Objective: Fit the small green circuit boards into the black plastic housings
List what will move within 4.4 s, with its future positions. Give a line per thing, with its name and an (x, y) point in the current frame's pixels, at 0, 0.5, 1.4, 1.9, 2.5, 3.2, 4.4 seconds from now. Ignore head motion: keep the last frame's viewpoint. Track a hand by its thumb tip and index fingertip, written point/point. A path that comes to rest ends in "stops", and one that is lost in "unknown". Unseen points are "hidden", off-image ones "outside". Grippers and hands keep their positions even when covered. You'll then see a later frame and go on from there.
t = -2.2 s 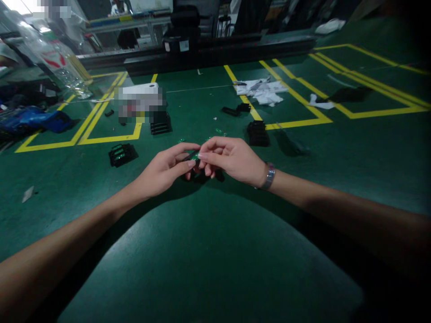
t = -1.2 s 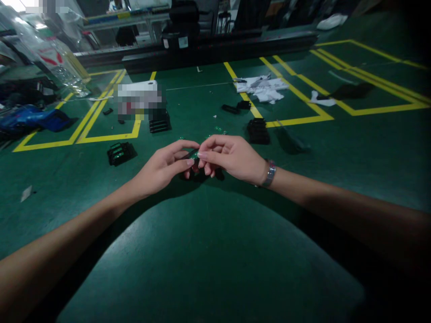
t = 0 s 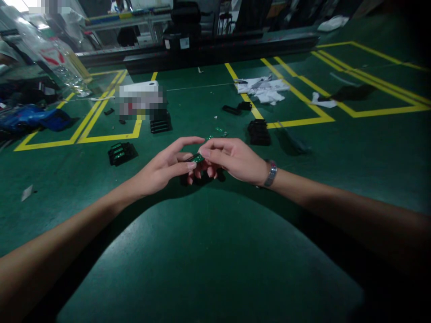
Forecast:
left hand: (197, 166)/(205, 142) (198, 168)/(208, 145) (198, 169)/(208, 147) (198, 170)/(208, 151) stops
right hand: (198, 153)/(201, 160) (201, 162)/(198, 159) (201, 164)/(190, 159) (201, 164)/(191, 160) stops

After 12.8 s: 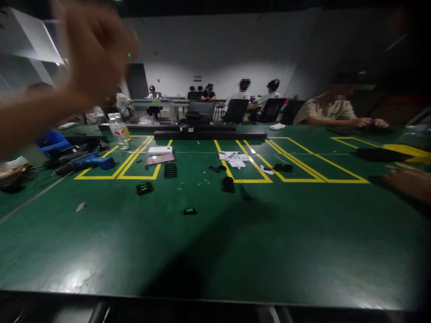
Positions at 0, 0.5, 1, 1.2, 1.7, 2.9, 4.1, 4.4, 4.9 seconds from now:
black plastic housing: (190, 212) (190, 220) (195, 195) (192, 193) (194, 202) stops
small green circuit board: (190, 210) (193, 201) (196, 194) (194, 191) (197, 200) stops

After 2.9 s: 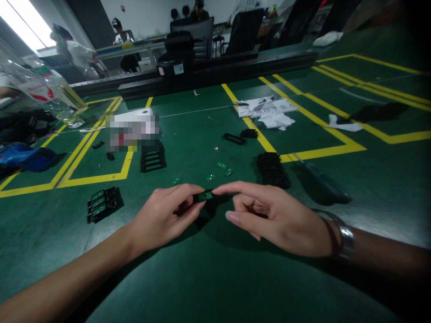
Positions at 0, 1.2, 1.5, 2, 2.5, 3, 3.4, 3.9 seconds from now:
black plastic housing: (201, 196) (202, 200) (202, 201) (203, 196) (205, 202) (204, 202) (205, 204) (211, 205)
small green circuit board: (205, 196) (205, 200) (205, 200) (205, 195) (209, 203) (210, 203) (210, 206) (208, 211)
left hand: (202, 205)/(207, 194) (204, 210)/(208, 198) (205, 211)/(208, 199) (201, 204)/(207, 195) (211, 225)/(203, 213) (209, 219)/(209, 193) (208, 219)/(210, 200) (206, 223)/(205, 206)
right hand: (225, 213)/(211, 193) (224, 213)/(214, 203) (226, 213)/(216, 206) (225, 215)/(214, 208) (229, 206)/(218, 189) (225, 213)/(212, 196) (224, 213)/(212, 205) (224, 215)/(212, 211)

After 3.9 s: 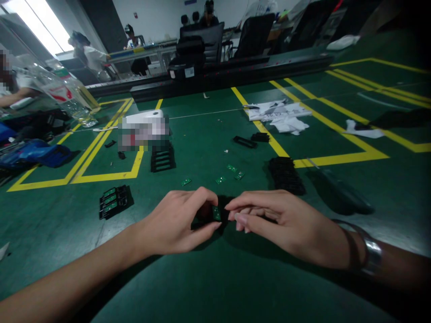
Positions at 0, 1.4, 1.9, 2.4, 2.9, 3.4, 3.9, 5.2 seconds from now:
black plastic housing: (218, 208) (223, 208) (221, 199) (219, 192) (209, 171) (221, 171) (218, 179) (217, 182)
small green circuit board: (215, 214) hidden hidden (216, 217) (197, 171) (215, 171) (214, 177) (217, 178)
left hand: (218, 226)/(217, 209) (219, 227)/(218, 226) (230, 239)/(219, 233) (216, 223)/(217, 218) (196, 178)/(204, 177) (213, 166)/(210, 175) (210, 173)/(208, 177) (214, 173)/(206, 180)

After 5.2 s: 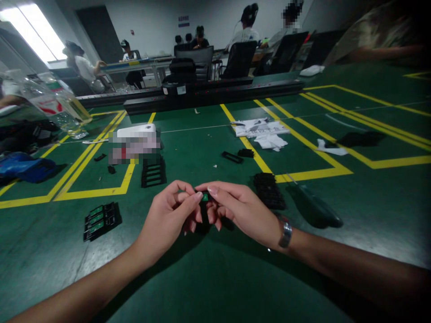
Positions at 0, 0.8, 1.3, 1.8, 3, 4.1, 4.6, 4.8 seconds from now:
right hand: (205, 188)/(192, 190) (205, 189)/(192, 191) (203, 194)/(191, 193) stops

